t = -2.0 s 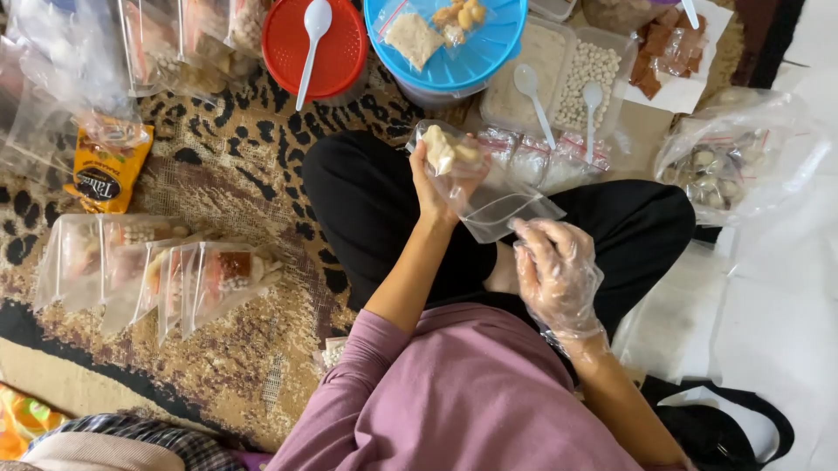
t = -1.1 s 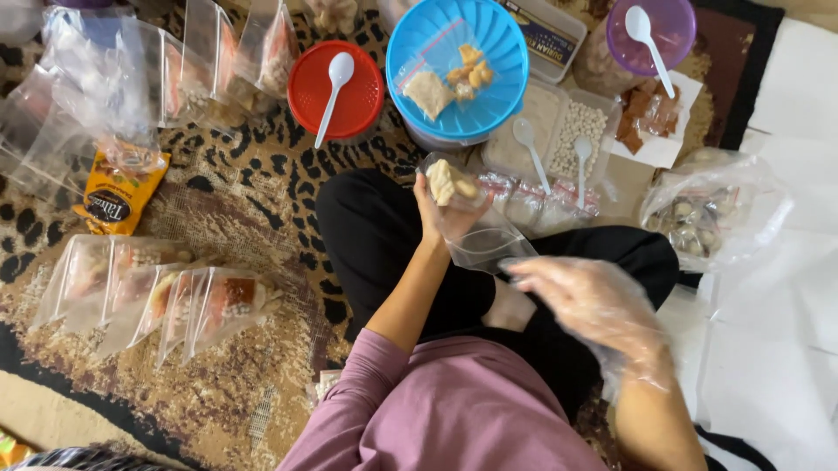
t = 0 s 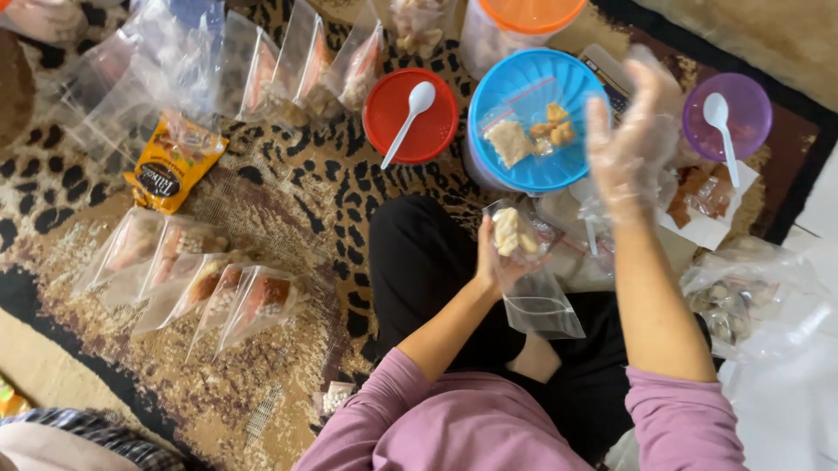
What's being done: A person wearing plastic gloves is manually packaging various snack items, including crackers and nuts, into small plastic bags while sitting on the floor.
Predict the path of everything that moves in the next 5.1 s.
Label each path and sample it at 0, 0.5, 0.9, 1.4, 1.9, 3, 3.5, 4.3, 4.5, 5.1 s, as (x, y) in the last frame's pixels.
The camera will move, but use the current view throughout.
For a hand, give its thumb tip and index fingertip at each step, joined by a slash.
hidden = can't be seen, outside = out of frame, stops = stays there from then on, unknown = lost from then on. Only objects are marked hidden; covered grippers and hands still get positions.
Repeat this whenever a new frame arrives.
red round lid: (410, 116) (418, 105) (363, 100) (549, 113) stops
white plastic spoon: (409, 120) (423, 107) (433, 55) (595, 109) (537, 76) (417, 94) (409, 100) (402, 109) (405, 95) (420, 91)
right hand: (598, 92)/(632, 62) (404, 132)/(404, 109) (405, 87)/(405, 79) (561, 166)/(574, 129) (566, 82)/(570, 44) (419, 58)/(413, 75) (399, 69)/(400, 83) (382, 95)/(388, 110) (388, 67)/(391, 88) (402, 62)/(400, 85)

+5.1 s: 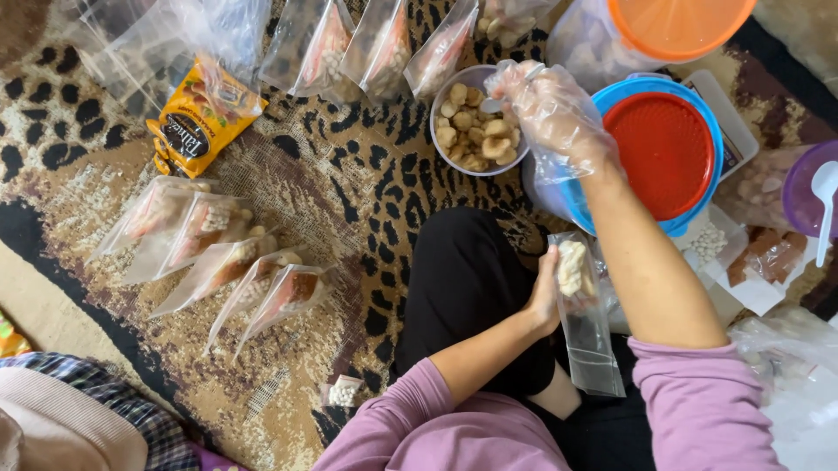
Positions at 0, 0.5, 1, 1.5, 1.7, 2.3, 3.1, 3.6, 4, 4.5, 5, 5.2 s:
clear plastic bag of snacks: (584, 311) (584, 311) (577, 317) (575, 318) (574, 317) (573, 309) (589, 294) (565, 285) (581, 290) (587, 294) (584, 294) (577, 292)
white plastic spoon: (504, 101) (493, 104) (493, 107) (494, 114) (490, 117) (497, 105) (748, 411) (690, 428) (753, 409) (512, 127) (500, 114) (491, 111)
small round puffed snack: hidden hidden hidden hidden hidden (461, 124) (680, 385) hidden hidden hidden hidden hidden
right hand: (504, 74)/(490, 97) (480, 75)/(475, 113) (480, 88)/(468, 108) (499, 79)/(488, 106) (494, 84)/(485, 110) (530, 66)/(503, 89) (813, 424)/(767, 407) (701, 430)/(678, 427) outside/(827, 439) (506, 94)/(506, 107) (503, 68)/(500, 99) (493, 77)/(487, 94)

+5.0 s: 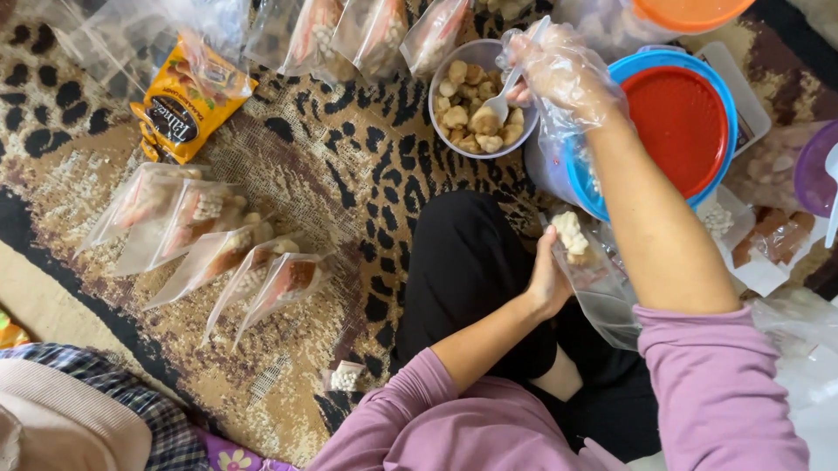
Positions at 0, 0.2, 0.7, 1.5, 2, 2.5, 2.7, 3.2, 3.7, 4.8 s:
clear plastic bag of snacks: (592, 277) (585, 275) (578, 269) (586, 269) (570, 261) (569, 262) (566, 264) (582, 275) (587, 277) (583, 318)
red round lid: (668, 132) (668, 132) (668, 132) (668, 132) (668, 132) (668, 132) (668, 132) (660, 133) (606, 83) (482, 89)
white plastic spoon: (508, 89) (497, 87) (489, 78) (723, 351) (683, 356) (633, 349) (641, 360) (758, 237) (724, 147) (508, 113)
small round puffed snack: (483, 122) (469, 124) (456, 113) (673, 362) (648, 353) (556, 264) (558, 266) hidden hidden hidden
left hand: (552, 226)/(583, 228) (554, 227)/(586, 229) (550, 227)/(583, 226) (555, 232)/(587, 240) (550, 230)/(567, 230) (550, 231)/(573, 235) (543, 226)/(572, 237) (542, 220)/(572, 226) (548, 223)/(575, 225) (551, 226)/(566, 231)
right hand: (513, 38)/(508, 72) (500, 48)/(494, 67) (515, 29)/(503, 51) outside/(802, 377) (775, 410)/(748, 402) (701, 398)/(676, 405) (699, 401)/(678, 406) (667, 233)/(690, 197) (621, 166)/(617, 171) (427, 146)/(442, 141)

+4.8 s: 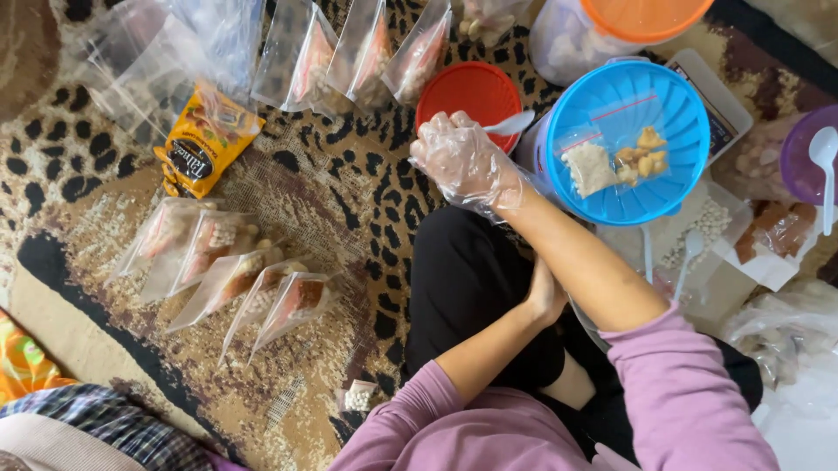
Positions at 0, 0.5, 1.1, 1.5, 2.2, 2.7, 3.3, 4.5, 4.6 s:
clear plastic bag of snacks: (587, 321) (589, 313) (591, 316) (588, 306) (623, 369) (677, 405) (640, 377) (593, 329) (592, 317)
white plastic spoon: (495, 130) (487, 125) (468, 127) stops
left hand: (547, 232)/(563, 237) (552, 234)/(561, 238) (552, 231)/(557, 234) (544, 235)/(573, 236) (585, 290)/(610, 290) (656, 327)/(668, 323) (627, 327)/(668, 318) (557, 264)/(617, 280) (550, 257)/(616, 273)
right hand: (419, 164)/(433, 159) (408, 183)/(425, 170) (414, 205)/(420, 182) (556, 257)/(539, 244) (650, 452)/(638, 430) (694, 461)/(690, 436) (599, 405)/(613, 385) outside/(645, 451) (709, 462)/(682, 407)

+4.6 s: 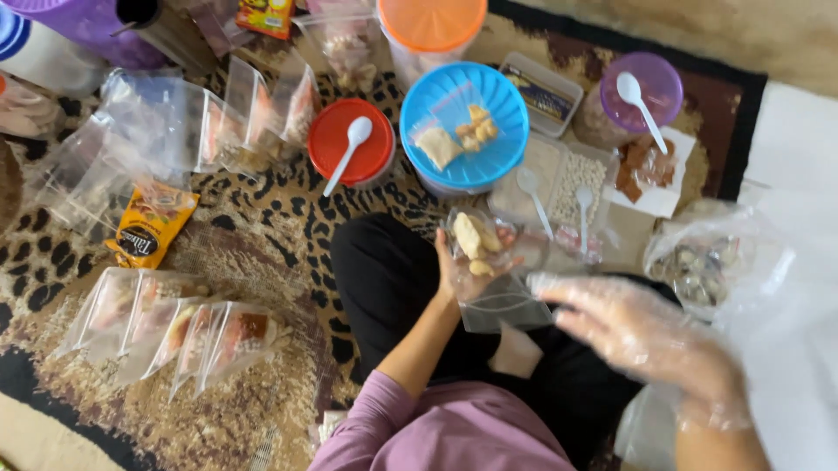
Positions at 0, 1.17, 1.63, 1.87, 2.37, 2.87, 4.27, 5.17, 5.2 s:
clear plastic bag of snacks: (490, 267) (495, 255) (501, 264) (501, 264) (495, 255) (495, 256) (501, 275) stops
orange round lid: (431, 13) outside (461, 116) stops
handful of pale ring crackers: hidden (433, 14) (433, 14) (433, 14) outside outside (511, 299) (500, 267) (500, 268)
left hand: (439, 227)/(495, 225) (441, 216)/(490, 209) (446, 221)/(487, 221) (448, 223)/(489, 221) (442, 214)/(494, 208) (442, 218)/(489, 210) (448, 233)/(494, 226) (453, 234)/(500, 224) (454, 235)/(501, 225)
right hand: (552, 321)/(527, 288) outside (480, 170)/(471, 148) (465, 121)/(459, 98) (400, 21)/(396, 7) outside (528, 338)/(519, 330) (494, 332)/(489, 300) (488, 335)/(482, 304)

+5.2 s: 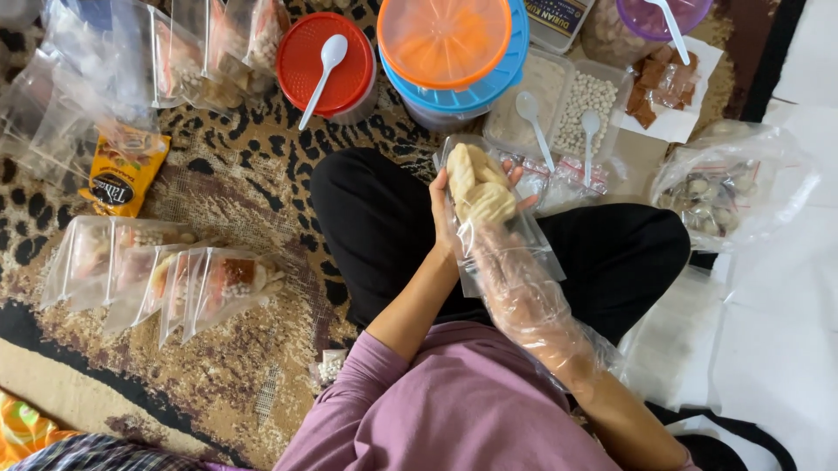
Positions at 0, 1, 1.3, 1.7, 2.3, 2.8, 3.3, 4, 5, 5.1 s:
clear plastic bag of snacks: (495, 215) (481, 205) (481, 197) (480, 193) (483, 195) (484, 195) (482, 194) (483, 201) (484, 211) (485, 212)
orange round lid: (444, 31) (440, 19) outside outside outside outside outside outside hidden hidden
handful of pale ring crackers: (488, 204) (475, 197) (475, 190) (474, 186) (476, 187) (478, 188) (476, 187) (478, 196) (476, 203) (479, 204)
left hand: (441, 170)/(493, 157) (430, 155)/(478, 152) (439, 151)/(478, 149) (439, 147)/(483, 140) (443, 149)/(484, 145) (446, 150)/(487, 149) (445, 148)/(485, 149) (444, 152)/(481, 152) (428, 168)/(478, 163) (433, 168)/(483, 165)
right hand: (472, 276)/(465, 242) (446, 70)/(455, 68) outside outside outside outside outside outside (513, 292)/(500, 276) (504, 289)/(498, 270)

